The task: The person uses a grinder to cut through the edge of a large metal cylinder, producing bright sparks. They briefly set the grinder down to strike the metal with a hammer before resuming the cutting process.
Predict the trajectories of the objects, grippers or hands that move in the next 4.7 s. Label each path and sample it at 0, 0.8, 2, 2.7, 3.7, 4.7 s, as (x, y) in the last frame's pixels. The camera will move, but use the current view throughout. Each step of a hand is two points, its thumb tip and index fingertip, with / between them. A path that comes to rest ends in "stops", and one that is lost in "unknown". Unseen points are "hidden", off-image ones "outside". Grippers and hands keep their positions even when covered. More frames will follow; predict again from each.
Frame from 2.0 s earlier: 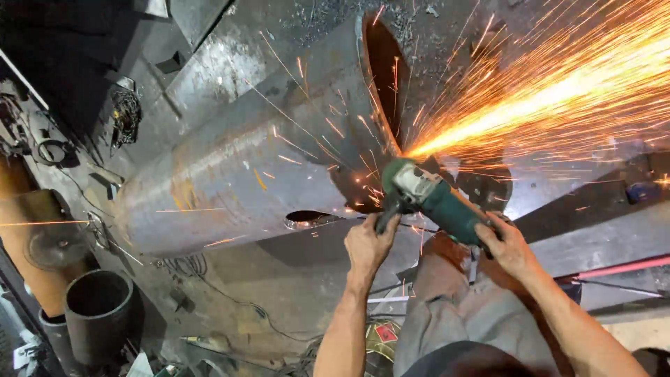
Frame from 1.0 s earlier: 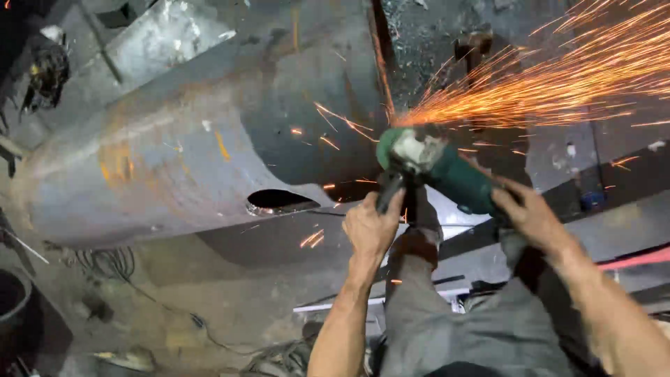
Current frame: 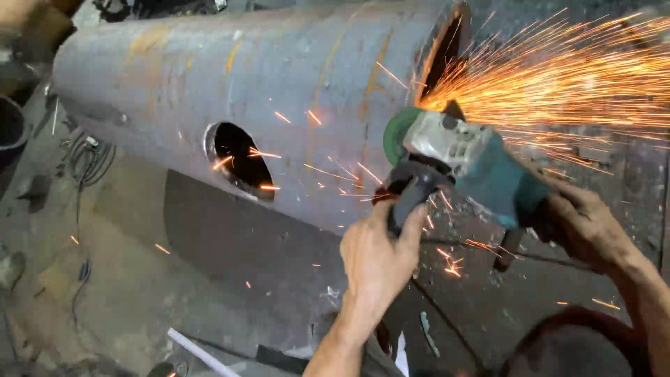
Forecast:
teal angle grinder: (473, 168) (474, 163) (476, 193) (474, 186) (468, 193) (479, 200)
left hand: (420, 216)/(394, 212) (421, 216)/(397, 215) (429, 253)/(407, 249) (429, 244)/(404, 227) (427, 249)/(404, 238) (444, 245)/(419, 240)
right hand: (553, 201)/(530, 185) (554, 184)/(550, 200) (547, 211)/(529, 196) (548, 215)/(533, 195) (540, 214)/(520, 198) (535, 220)/(516, 205)

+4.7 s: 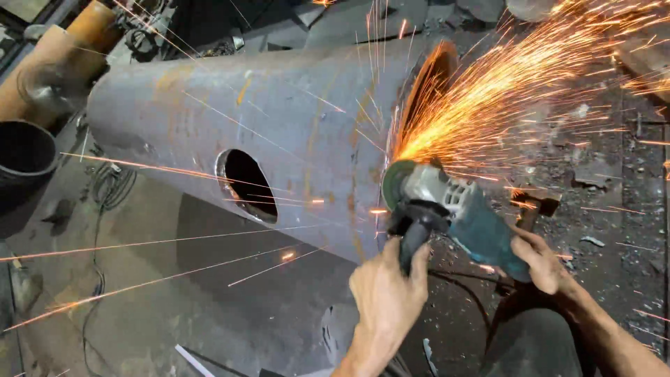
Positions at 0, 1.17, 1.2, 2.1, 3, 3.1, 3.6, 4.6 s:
teal angle grinder: (461, 215) (459, 205) (458, 206) (452, 221) (453, 225) (452, 217) (455, 227) (446, 216)
left hand: (424, 245)/(402, 241) (434, 243)/(407, 248) (433, 243)/(407, 249) (437, 256)/(411, 259) (440, 256)/(413, 257) (435, 255)/(410, 257) (434, 260)/(411, 254) (409, 259)/(387, 243)
right hand: (512, 240)/(497, 227) (506, 234)/(480, 234) (505, 231)/(478, 232) (491, 246)/(469, 256) (488, 245)/(470, 246) (492, 250)/(470, 249) (491, 251)/(469, 245) (509, 244)/(506, 215)

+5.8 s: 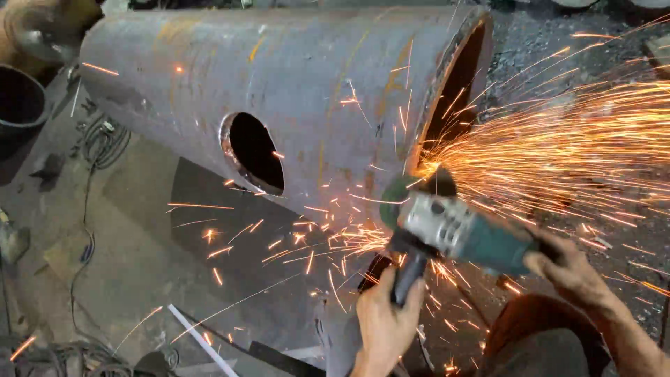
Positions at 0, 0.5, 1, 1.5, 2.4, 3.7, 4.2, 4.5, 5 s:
teal angle grinder: (463, 232) (462, 231) (467, 217) (466, 239) (464, 207) (398, 261) (385, 269) (379, 261) (358, 247)
left hand: (422, 277)/(403, 273) (424, 277)/(406, 269) (421, 266)/(401, 252) (425, 280)/(406, 267) (408, 223)/(399, 203) (369, 198)/(355, 181) (365, 205)/(351, 190) (364, 193)/(354, 182) (349, 171)/(341, 164)
right hand: (532, 262)/(525, 227) (529, 255)/(516, 225) (529, 250)/(521, 232) (530, 264)/(524, 239) (519, 272)/(507, 253) (387, 340)/(378, 337) (377, 341)/(352, 336) (362, 329)/(337, 327) (335, 310)/(333, 330)

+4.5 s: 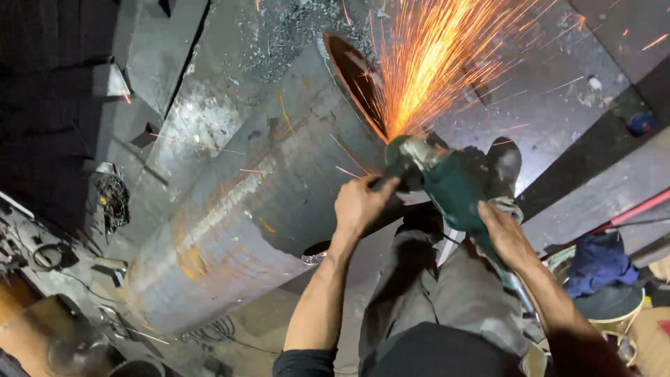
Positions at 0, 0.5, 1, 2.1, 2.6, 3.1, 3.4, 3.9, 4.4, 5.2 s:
teal angle grinder: (444, 180) (427, 187) (425, 192) (427, 207) (425, 203) (425, 206) (428, 214) (425, 209) (418, 203) (422, 198)
left hand: (399, 185)/(382, 180) (380, 189)/(365, 184) (379, 190)/(367, 183) (391, 203)/(375, 194) (387, 202)/(370, 192) (384, 209)/(369, 202) (392, 209)/(374, 200) (387, 208)/(369, 199) (382, 205)/(366, 197) (383, 201)/(368, 194)
right hand: (484, 205)/(473, 215) (463, 216)/(472, 213) (458, 217)/(458, 225) (456, 236)/(451, 234) (455, 238)/(450, 239) (453, 236)/(448, 235) (454, 241)/(448, 242) (452, 241)/(449, 236) (445, 237)/(440, 235) (450, 229)/(450, 228)

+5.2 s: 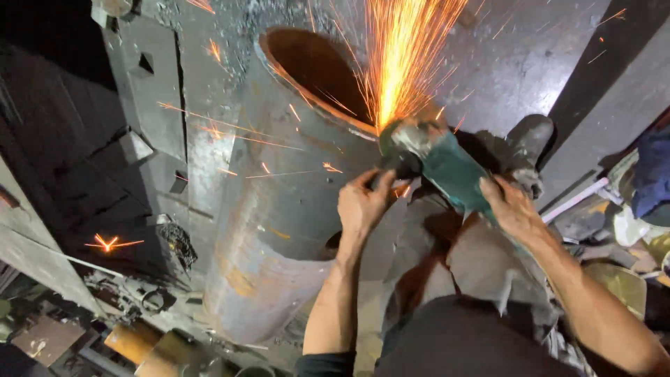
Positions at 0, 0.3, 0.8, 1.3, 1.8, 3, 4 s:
teal angle grinder: (442, 161) (452, 172) (451, 167) (444, 161) (438, 158) (445, 157) (448, 156)

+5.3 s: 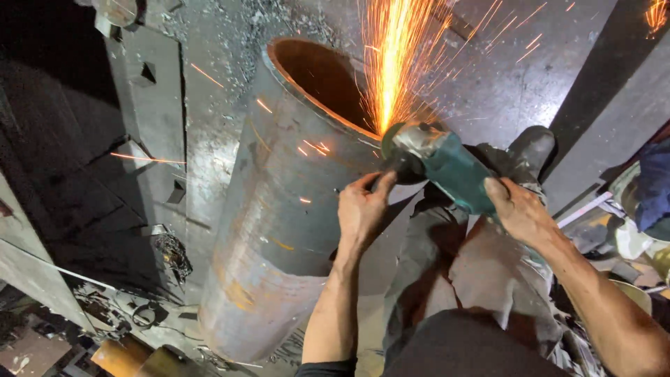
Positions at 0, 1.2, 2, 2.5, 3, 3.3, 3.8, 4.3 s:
teal angle grinder: (446, 164) (410, 138) (445, 164) (449, 162) (443, 158) (431, 152) (436, 152) (447, 154)
left hand: (391, 173)/(382, 174) (359, 157)/(352, 155) (399, 170)/(382, 168) (404, 170)/(385, 169) (395, 170)/(383, 170) (382, 171)/(380, 173) (388, 168)/(377, 168) (398, 170)/(385, 167)
right hand: (490, 183)/(493, 188) (454, 157)/(458, 162) (482, 177)/(480, 186) (490, 177)/(486, 190) (484, 176)/(480, 187) (471, 169)/(476, 179) (481, 171)/(484, 176) (489, 169)/(490, 177)

